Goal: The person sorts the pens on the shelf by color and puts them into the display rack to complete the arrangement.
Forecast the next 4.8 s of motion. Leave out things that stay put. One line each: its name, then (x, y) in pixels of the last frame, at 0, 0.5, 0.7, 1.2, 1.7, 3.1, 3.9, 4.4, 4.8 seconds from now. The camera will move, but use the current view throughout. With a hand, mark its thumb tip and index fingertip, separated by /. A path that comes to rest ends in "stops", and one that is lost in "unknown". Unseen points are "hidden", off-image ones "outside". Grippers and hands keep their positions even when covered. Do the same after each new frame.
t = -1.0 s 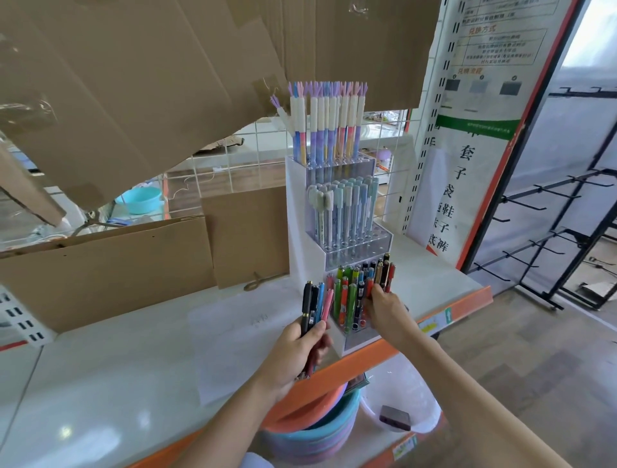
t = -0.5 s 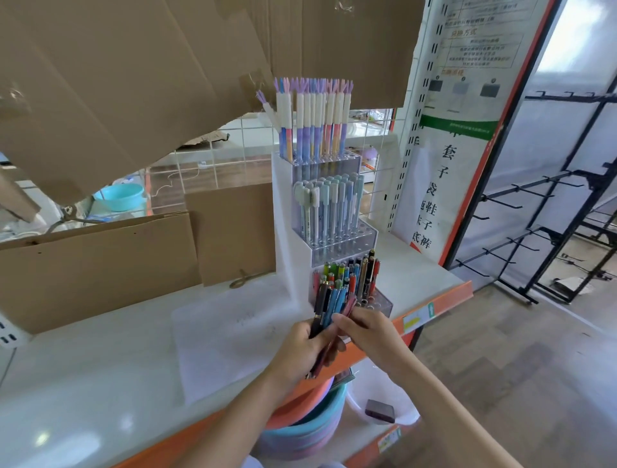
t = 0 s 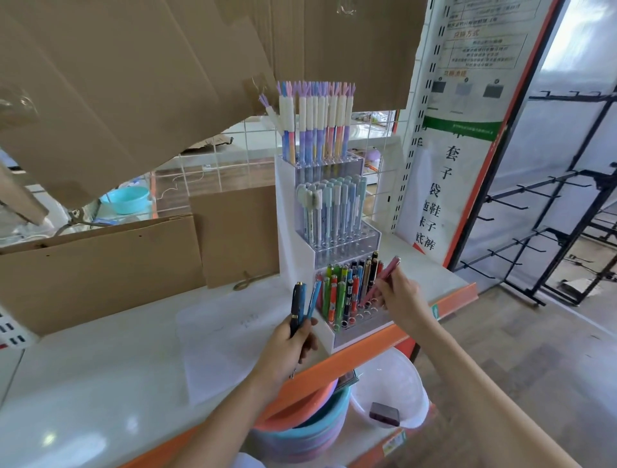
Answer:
pink pen: (382, 279) (363, 291) stops
blue pen: (312, 302) (316, 298) (320, 299) (358, 304) (371, 278) (370, 288) stops
blue pen: (301, 305) (304, 301) (307, 301) (334, 306) (305, 297) (355, 314) (380, 283) stops
black pen with silver trim: hidden hidden hidden hidden hidden (343, 313) (314, 297) (320, 300) (365, 308)
black pen with gold trim: (294, 310) (294, 307) (297, 308) (321, 310) (297, 305) (331, 321) (300, 308) (305, 310) (330, 328)
left hand: (308, 319)/(317, 324) (311, 316)/(319, 324) (314, 318)/(323, 324) (338, 322)/(345, 328) (308, 315)/(314, 324) (345, 331)/(349, 346) (313, 313)/(318, 329) (315, 319)/(326, 327) (342, 320)/(349, 338)
right hand: (380, 281)/(380, 284) (362, 294)/(366, 300) (368, 302)/(371, 302) (352, 311)/(356, 321) (370, 278)/(375, 280) (346, 330)/(348, 340) (377, 289)/(380, 294) (382, 299)/(382, 296) (352, 313)/(357, 329)

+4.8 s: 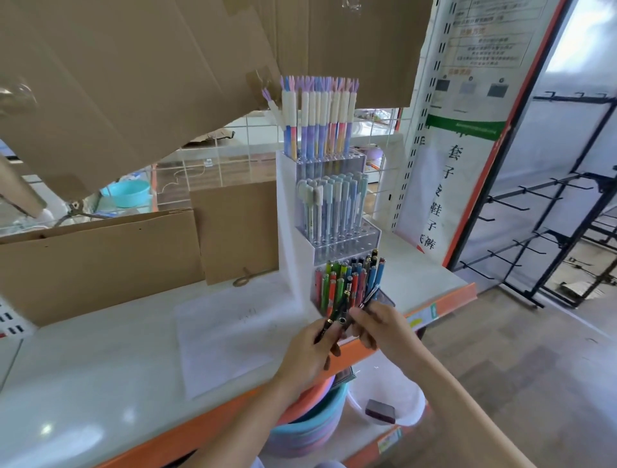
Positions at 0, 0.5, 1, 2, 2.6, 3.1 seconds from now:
black pen with silver trim: (363, 305) (387, 278) stops
black pen with gold trim: (328, 324) (304, 300) (302, 297) (351, 290) (337, 298) (338, 298)
left hand: (341, 317)/(346, 335) (301, 306)/(311, 322) (299, 305)/(311, 317) (340, 331)/(318, 307) (334, 328)/(324, 309) (324, 338)/(322, 311)
right hand: (350, 310)/(355, 326) (386, 280)/(389, 281) (383, 292)/(389, 286) (345, 285)/(357, 296) (330, 312)/(338, 315) (333, 317)/(340, 314)

